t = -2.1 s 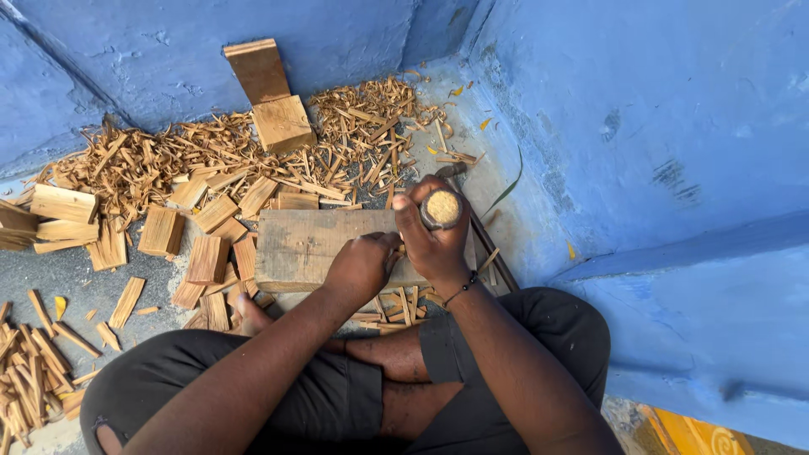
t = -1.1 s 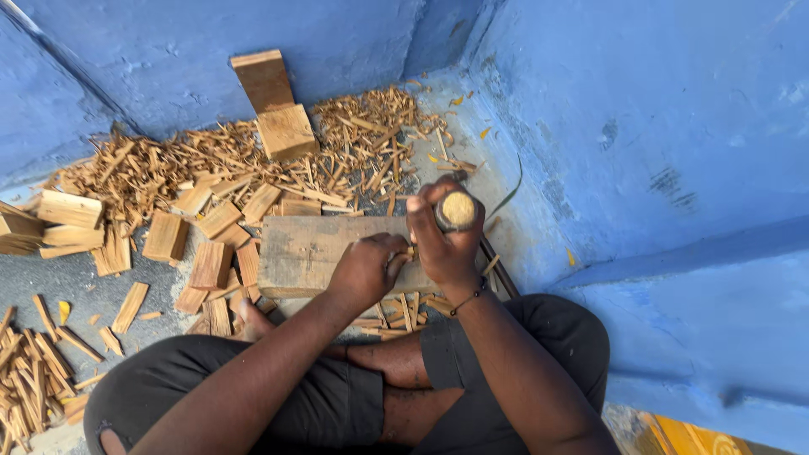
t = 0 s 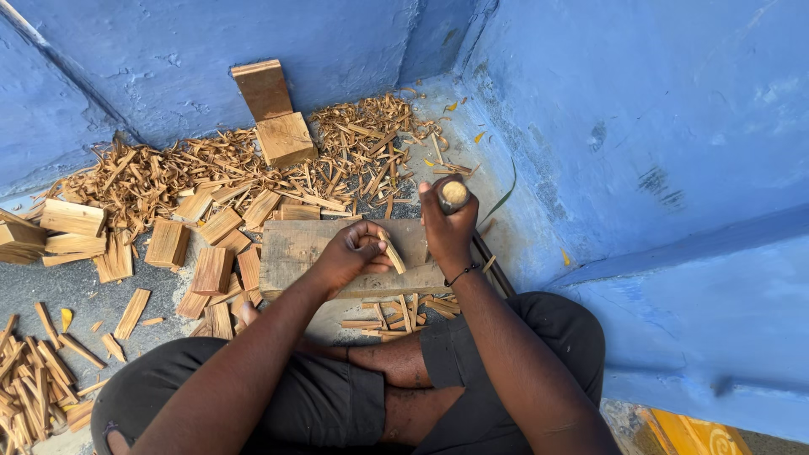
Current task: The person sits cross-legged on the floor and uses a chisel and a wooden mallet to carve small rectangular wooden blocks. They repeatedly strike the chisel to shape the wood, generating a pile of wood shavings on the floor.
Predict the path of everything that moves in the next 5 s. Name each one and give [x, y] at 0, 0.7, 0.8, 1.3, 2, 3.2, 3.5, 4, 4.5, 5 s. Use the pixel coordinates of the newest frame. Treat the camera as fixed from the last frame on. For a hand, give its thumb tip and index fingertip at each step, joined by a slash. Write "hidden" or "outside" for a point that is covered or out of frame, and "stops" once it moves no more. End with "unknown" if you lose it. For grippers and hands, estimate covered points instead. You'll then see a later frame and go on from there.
wooden-handled chisel: [446, 207] [469, 196] [458, 200] [465, 209] [457, 196] [457, 195] [457, 197] [458, 196] [444, 195] [439, 196]
thin wooden stick: [392, 254] [413, 311] [405, 310] stops
small flat wooden block: [260, 209] [260, 209] [260, 209] [260, 209] [259, 194] [384, 240] [380, 236] [401, 244] [414, 243] hidden
left hand: [383, 242]/[385, 241] [406, 298]/[412, 270] [405, 304]/[407, 280] [244, 211]/[238, 208] [262, 199]/[250, 195] [372, 225]/[370, 227] [376, 231]/[374, 220] [399, 255]/[401, 243] [399, 262]/[405, 248] [400, 263]/[397, 259]
right hand: [422, 185]/[429, 207] [446, 176]/[454, 182] [438, 180]/[448, 186] [445, 186]/[455, 200] [437, 175]/[444, 191] [438, 176]/[443, 187] [436, 178]/[441, 191] [434, 178]/[441, 192] [405, 187]/[415, 201] [402, 194]/[415, 207]

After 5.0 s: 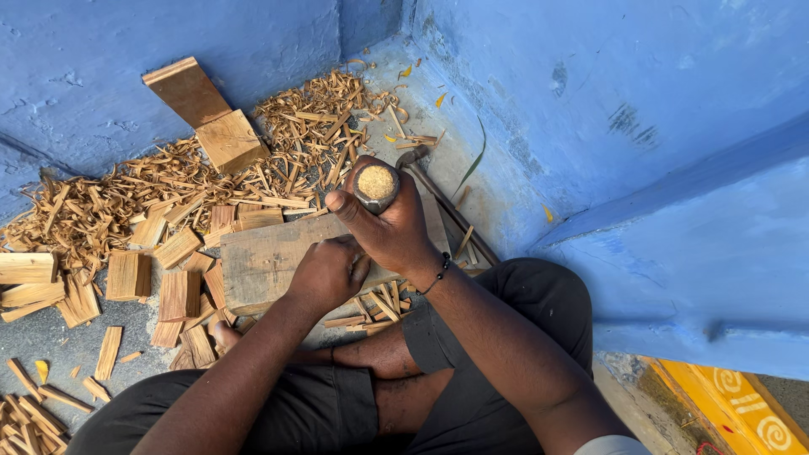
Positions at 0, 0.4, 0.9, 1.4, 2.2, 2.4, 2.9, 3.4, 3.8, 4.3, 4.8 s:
wooden-handled chisel: [377, 192] [394, 198] [381, 198] [381, 201] [393, 199] [401, 196] [400, 193] [400, 196] [388, 192] [377, 192] [376, 195]
left hand: [366, 262]/[364, 258] [370, 253]/[368, 246] [367, 258]/[363, 253] [368, 257]/[362, 256] [368, 256]/[371, 243] [369, 256]/[371, 243] [367, 257]/[370, 246] [367, 250]/[363, 238] [368, 254]/[364, 244] stops
right hand: [332, 199]/[354, 208] [343, 200]/[366, 209] [334, 196]/[359, 211] [331, 195]/[355, 208] [353, 188]/[371, 204] [365, 183]/[380, 198] [367, 183]/[380, 197] [364, 185]/[378, 197] [341, 186]/[362, 202] [330, 189]/[356, 206] [328, 193]/[353, 208]

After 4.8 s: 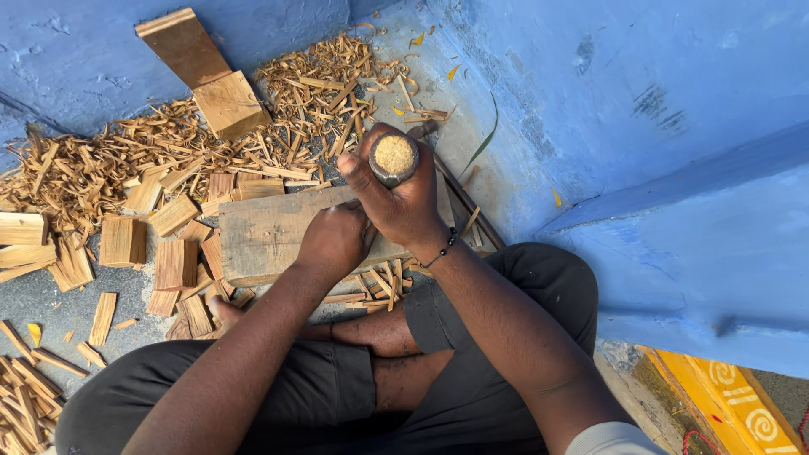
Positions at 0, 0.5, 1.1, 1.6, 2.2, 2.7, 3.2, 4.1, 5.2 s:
wooden-handled chisel: [393, 164] [400, 174] [425, 181] [415, 165] [431, 150] [414, 160] [401, 162] [443, 168] [401, 168]
left hand: [373, 225]/[366, 220] [366, 227]/[366, 218] [365, 226]/[369, 215] [369, 224]/[373, 213] [327, 184]/[327, 173] [380, 227]/[380, 213] [376, 224]/[370, 218] [375, 227]/[375, 215] [371, 222]/[373, 211]
right hand: [343, 159]/[367, 177] [345, 159]/[370, 173] [372, 170]/[395, 184] [370, 147]/[385, 167] [405, 125]/[414, 150] [367, 151]/[388, 168] [352, 157]/[376, 176] [389, 163]/[406, 177] [352, 152]/[374, 169]

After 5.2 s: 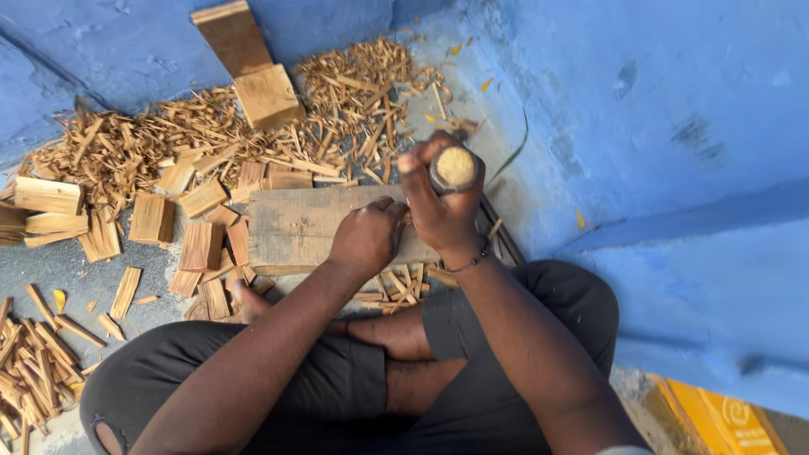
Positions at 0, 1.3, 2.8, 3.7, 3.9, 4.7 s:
wooden-handled chisel: [450, 174] [460, 161] [444, 168] [481, 201] [439, 172] [449, 174]
right hand: [404, 154]/[423, 172] [427, 140]/[440, 160] [397, 157]/[415, 176] [421, 179]/[437, 187] [392, 158]/[410, 170] [404, 160]/[422, 165]

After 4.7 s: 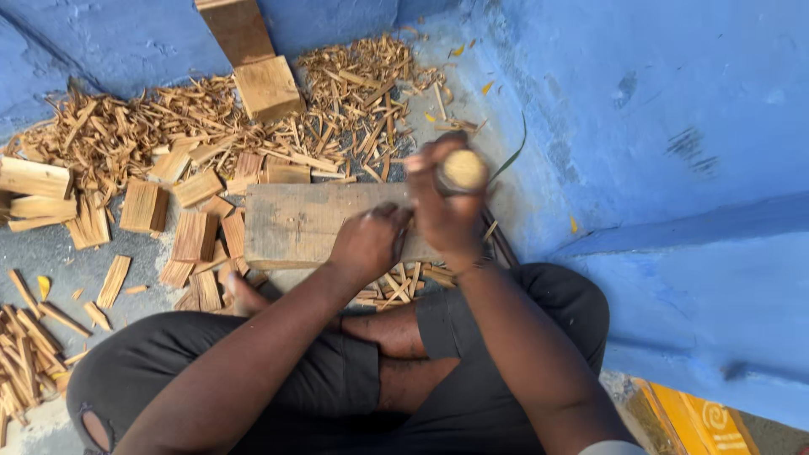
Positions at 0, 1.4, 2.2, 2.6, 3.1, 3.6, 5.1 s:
wooden-handled chisel: [456, 177] [443, 174] [462, 177] [455, 179] [482, 195] [468, 190] [449, 187]
left hand: [400, 232]/[406, 215] [402, 225]/[400, 213] [402, 227]/[402, 218] [401, 226]/[400, 222] [392, 227]/[403, 209] [389, 229]/[398, 211] [387, 229]/[390, 222]
right hand: [413, 162]/[431, 167] [406, 156]/[417, 178] [422, 158]/[439, 172] [410, 164]/[424, 179] [431, 178]/[445, 194] [411, 175]/[425, 180] [403, 168]/[417, 180]

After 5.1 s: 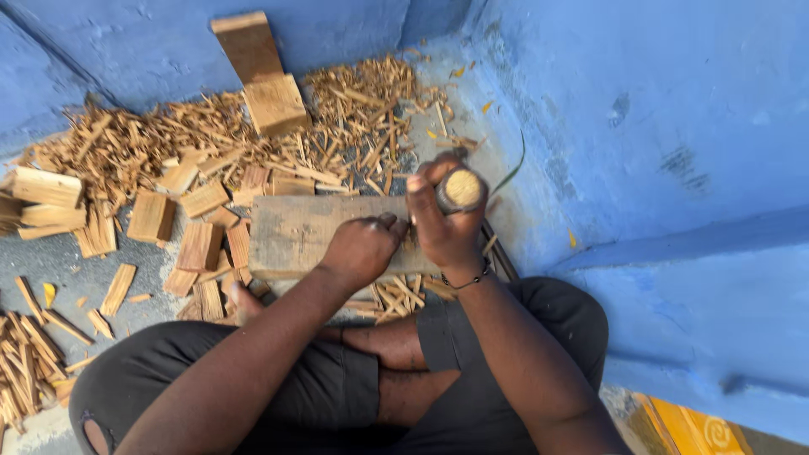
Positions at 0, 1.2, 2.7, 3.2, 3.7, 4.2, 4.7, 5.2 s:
wooden-handled chisel: [456, 196] [455, 200] [441, 185] [442, 190] [442, 186] [456, 200] [515, 187] [539, 242]
small flat wooden block: [408, 231] [409, 230] hidden [404, 227] [401, 221] [392, 231] [426, 252] hidden
left hand: [392, 235]/[395, 228] [392, 234]/[398, 226] [391, 229]/[396, 221] [391, 227]/[397, 221] [389, 226]/[394, 220] [383, 215]/[381, 208] [426, 250]/[436, 233] [388, 242]/[400, 227]
right hand: [412, 176]/[426, 189] [413, 174]/[426, 192] [402, 169]/[416, 185] [405, 171]/[419, 178] [403, 170]/[416, 184] [444, 169]/[452, 183] [525, 147]/[534, 165] [552, 204]/[562, 213]

